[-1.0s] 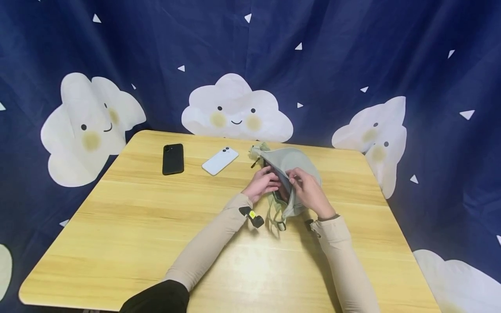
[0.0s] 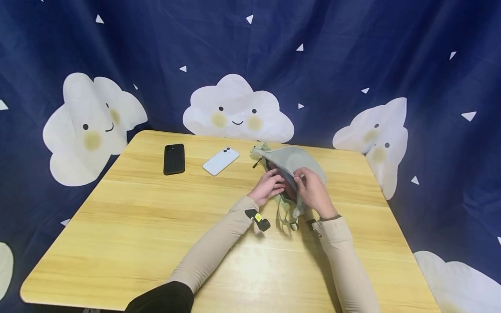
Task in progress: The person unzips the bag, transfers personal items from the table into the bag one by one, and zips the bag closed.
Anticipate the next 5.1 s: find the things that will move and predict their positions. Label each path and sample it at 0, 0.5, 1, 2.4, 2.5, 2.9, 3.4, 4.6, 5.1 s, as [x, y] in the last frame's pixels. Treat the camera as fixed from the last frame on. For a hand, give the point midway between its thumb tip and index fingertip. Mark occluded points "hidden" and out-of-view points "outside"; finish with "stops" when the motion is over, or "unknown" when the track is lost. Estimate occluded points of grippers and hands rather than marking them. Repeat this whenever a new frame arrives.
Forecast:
left hand: [278, 174] [271, 174] [217, 155] [171, 164] [173, 164] [171, 164] [171, 164] [163, 164] [165, 164]

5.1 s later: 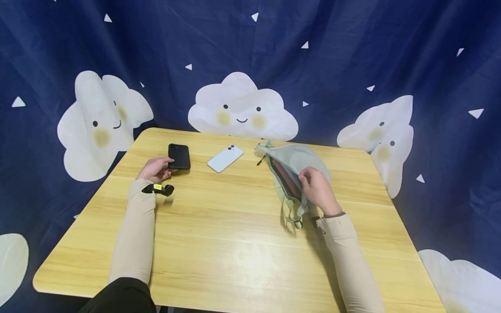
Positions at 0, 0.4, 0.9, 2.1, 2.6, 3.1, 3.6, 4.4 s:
black smartphone: [179, 156] [185, 157] [198, 157] [230, 165] [250, 172] [263, 177] [271, 176] [279, 174]
left hand: [171, 161] [177, 161] [189, 160] [220, 169] [241, 176] [253, 180] [262, 179] [270, 178]

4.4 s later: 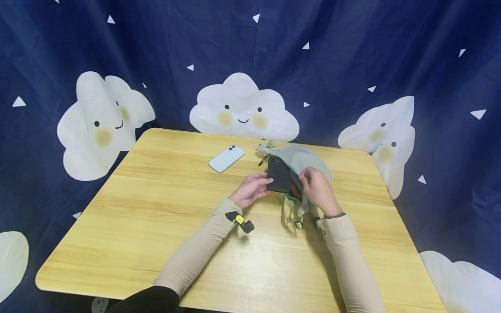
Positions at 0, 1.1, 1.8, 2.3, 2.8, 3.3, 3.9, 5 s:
left hand: [270, 179] [282, 181] [284, 181] [282, 180] [279, 174] [281, 174] [286, 172] [287, 172]

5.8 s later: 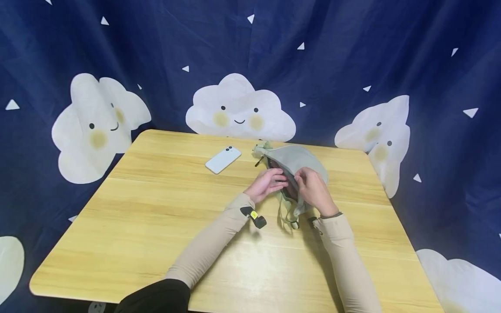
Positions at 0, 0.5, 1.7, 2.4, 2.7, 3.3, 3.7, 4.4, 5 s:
left hand: [281, 172] [253, 168] [217, 166] [216, 169] [215, 168] [211, 163] [210, 163] [212, 164] [214, 165]

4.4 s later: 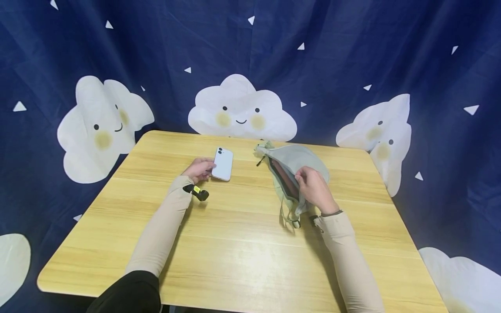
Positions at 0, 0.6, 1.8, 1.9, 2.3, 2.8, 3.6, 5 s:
light blue smartphone: [222, 164] [225, 164] [237, 167] [238, 167] [243, 168] [248, 171] [258, 176] [271, 172]
left hand: [213, 164] [216, 164] [229, 168] [230, 168] [233, 169] [239, 172] [248, 177] [262, 173]

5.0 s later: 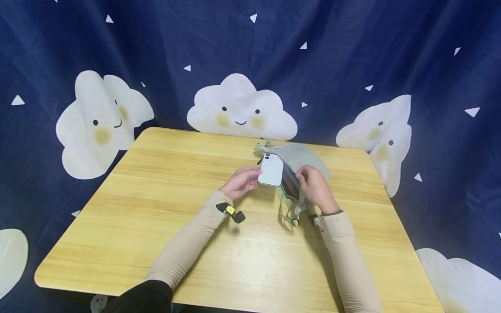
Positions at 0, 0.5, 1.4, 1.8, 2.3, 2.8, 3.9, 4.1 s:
light blue smartphone: [271, 170] [277, 171] [285, 173] [286, 173] stops
left hand: [262, 172] [267, 172] [279, 176] [282, 177] [286, 177] [283, 173] stops

